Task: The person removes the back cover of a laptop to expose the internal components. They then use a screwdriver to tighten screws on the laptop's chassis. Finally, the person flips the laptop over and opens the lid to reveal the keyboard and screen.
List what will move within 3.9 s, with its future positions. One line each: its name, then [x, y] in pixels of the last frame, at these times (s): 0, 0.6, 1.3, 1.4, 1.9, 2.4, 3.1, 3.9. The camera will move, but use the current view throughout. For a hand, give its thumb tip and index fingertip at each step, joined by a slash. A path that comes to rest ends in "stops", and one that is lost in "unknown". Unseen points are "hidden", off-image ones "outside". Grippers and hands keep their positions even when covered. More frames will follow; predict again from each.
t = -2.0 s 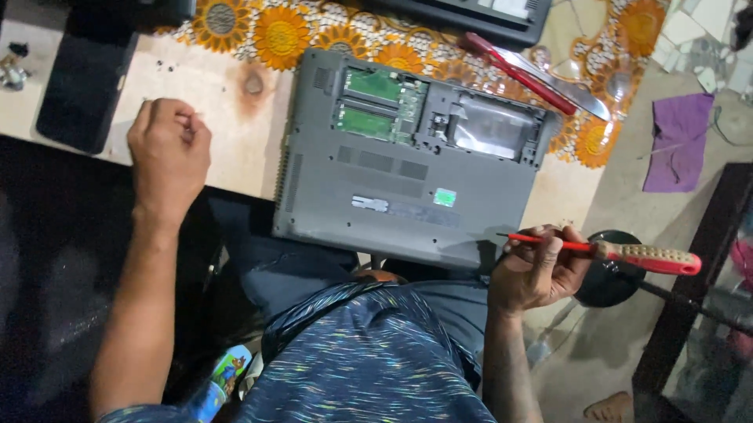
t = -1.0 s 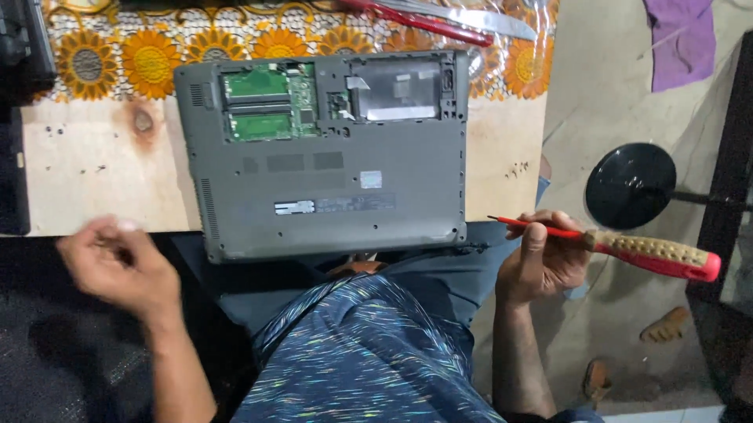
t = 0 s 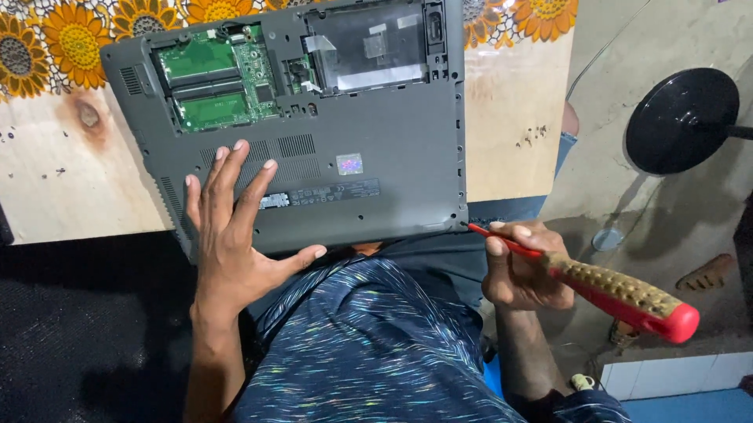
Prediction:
red and tan screwdriver: [579, 277] [533, 275] [523, 299] [524, 307] [516, 291] [482, 281] [496, 312] [491, 294]
left hand: [323, 247]/[274, 164] [323, 247]/[272, 166] [323, 250]/[273, 167] [323, 249]/[275, 167] [325, 249]/[275, 167] [371, 272]/[381, 235] [495, 326]/[539, 364] [456, 305]/[476, 249]
right hand: [497, 238]/[521, 238] [466, 238]/[484, 230] [464, 252]/[478, 251] [465, 253]/[480, 253] [459, 238]/[470, 241] [457, 242]/[450, 237] [463, 266]/[441, 254] [498, 317]/[532, 327]

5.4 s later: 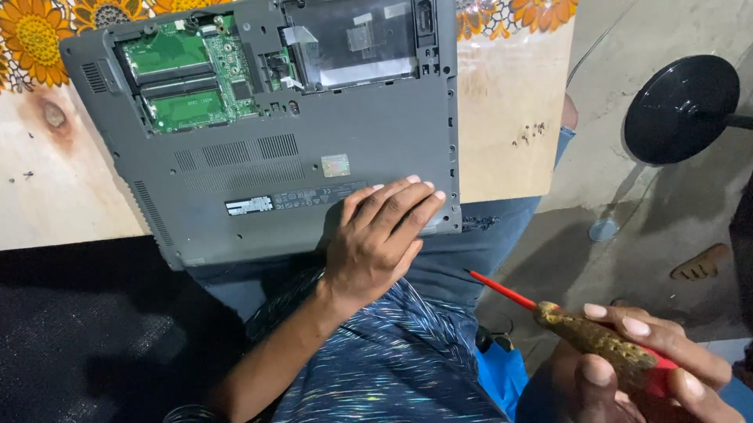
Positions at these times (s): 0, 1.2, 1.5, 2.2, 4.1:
red and tan screwdriver: [571, 325] [505, 299] [488, 288] [475, 280] [588, 309]
left hand: [416, 229]/[439, 196] [410, 225]/[437, 197] [409, 218]/[437, 198] [406, 210]/[436, 196] [405, 236]/[423, 209]
right hand: [595, 344]/[637, 332] [504, 327]/[575, 373] [492, 348]/[526, 346] [546, 387]/[512, 359] [666, 384]/[713, 384]

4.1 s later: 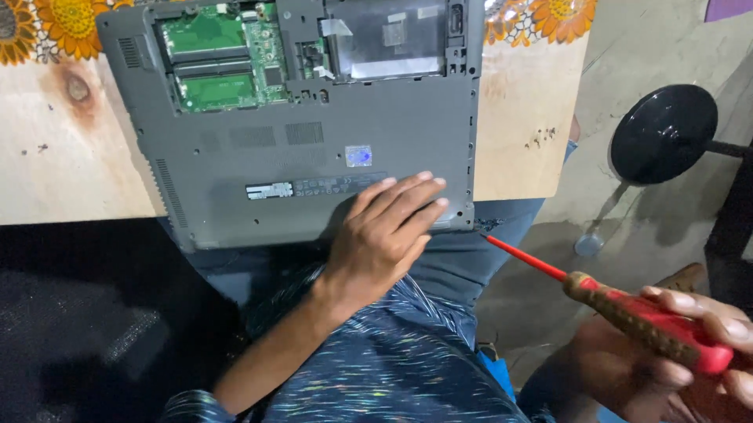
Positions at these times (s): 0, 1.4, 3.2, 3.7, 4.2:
grey laptop: [304, 121] [314, 125] [335, 130] stops
red and tan screwdriver: [602, 298] [486, 229] hidden hidden hidden
left hand: [421, 230]/[443, 202] [159, 188]/[148, 172] [128, 202]/[120, 176] [130, 211]/[100, 187] [134, 214]/[134, 193]
right hand: [678, 366]/[721, 366] [462, 206]/[478, 185] unknown

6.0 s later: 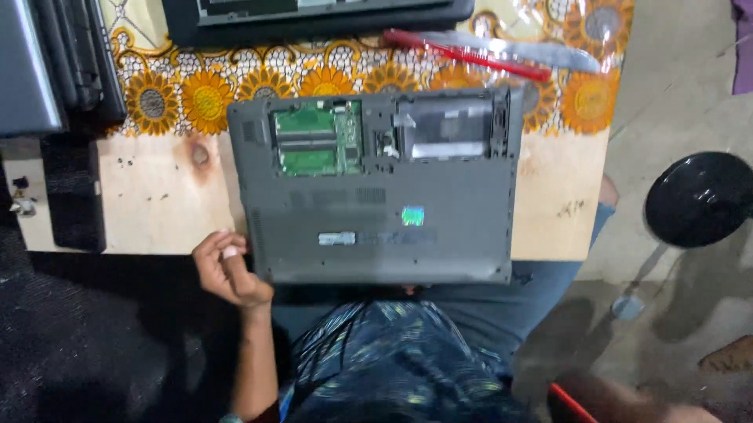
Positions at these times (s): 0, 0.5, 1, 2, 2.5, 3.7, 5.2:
red and tan screwdriver: hidden hidden outside [523, 281] [521, 281] [525, 284] [515, 277]
clear plastic drive caddy: [446, 127] [446, 127] [446, 127] [449, 129] [446, 128] outside outside
left hand: [231, 248]/[229, 235] [231, 240]/[227, 230] [231, 237]/[226, 230] [400, 154]/[394, 163] [400, 149]/[393, 147] outside [272, 262]/[234, 242]

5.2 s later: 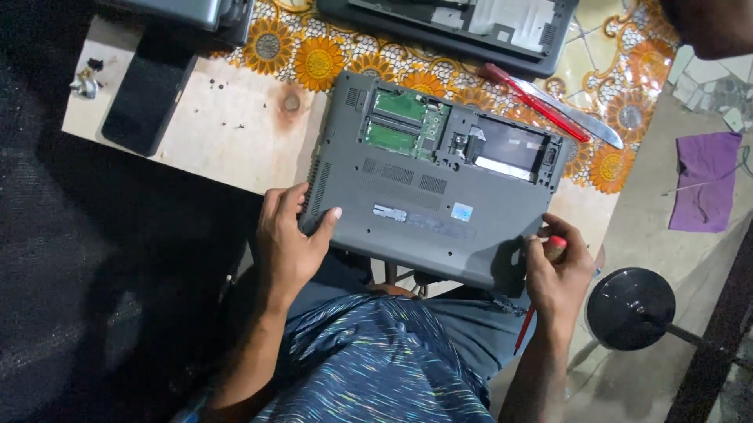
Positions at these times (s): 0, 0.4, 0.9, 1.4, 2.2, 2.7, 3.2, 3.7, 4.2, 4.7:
grey laptop: [433, 186] [439, 183] [442, 182] [440, 187] [442, 187] [440, 183] [450, 185] [452, 196] [474, 185] [510, 119]
red and tan screwdriver: [541, 282] [540, 292] [534, 328] [524, 338] [519, 324] [520, 321] [525, 320] [588, 239] [681, 249] [687, 235]
left hand: [336, 214]/[306, 186] [337, 215]/[308, 187] [331, 222]/[308, 189] [339, 175]/[314, 156] [353, 114]/[325, 127] [361, 121]/[332, 135] [346, 144]/[347, 123] [354, 148]/[337, 129] [307, 147]/[288, 109] [334, 114]/[304, 57]
right hand: [532, 240]/[548, 216] [516, 243]/[552, 228] [513, 274]/[528, 274] [495, 291]/[518, 281] [480, 286]/[521, 266] [480, 286]/[520, 266] [484, 290]/[533, 251] [559, 184]/[578, 174] [666, 182]/[699, 169] [668, 155]/[730, 167]

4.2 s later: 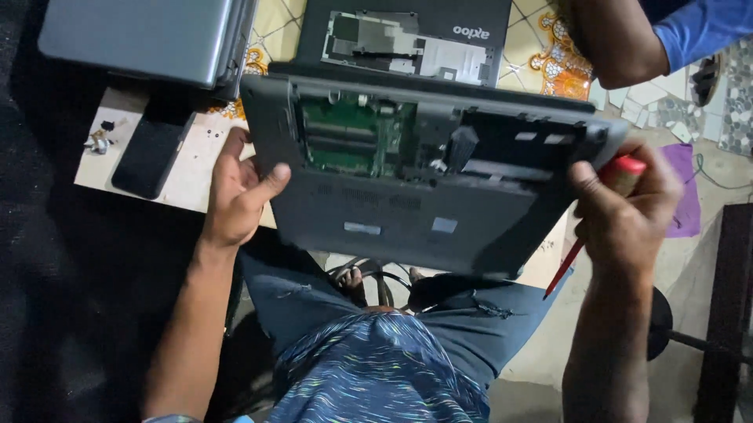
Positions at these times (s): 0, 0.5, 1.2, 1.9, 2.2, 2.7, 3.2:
grey laptop: [418, 176] [443, 125] [435, 124] [419, 162] [414, 167] [404, 167] [408, 170]
red and tan screwdriver: [597, 217] [606, 210] [570, 231] [559, 260] [557, 268] [541, 280] hidden
left hand: [288, 168]/[271, 139] [310, 142]/[282, 98] [314, 140]/[293, 123] [272, 118]/[298, 105] [276, 103]/[296, 102] [266, 93]/[292, 88] [269, 124]/[294, 103]
right hand: [574, 166]/[594, 152] [579, 149]/[622, 151] [549, 153]/[594, 144] [539, 212]/[566, 200] [567, 219]/[561, 219] [551, 235]/[553, 227] [454, 238]/[471, 227]

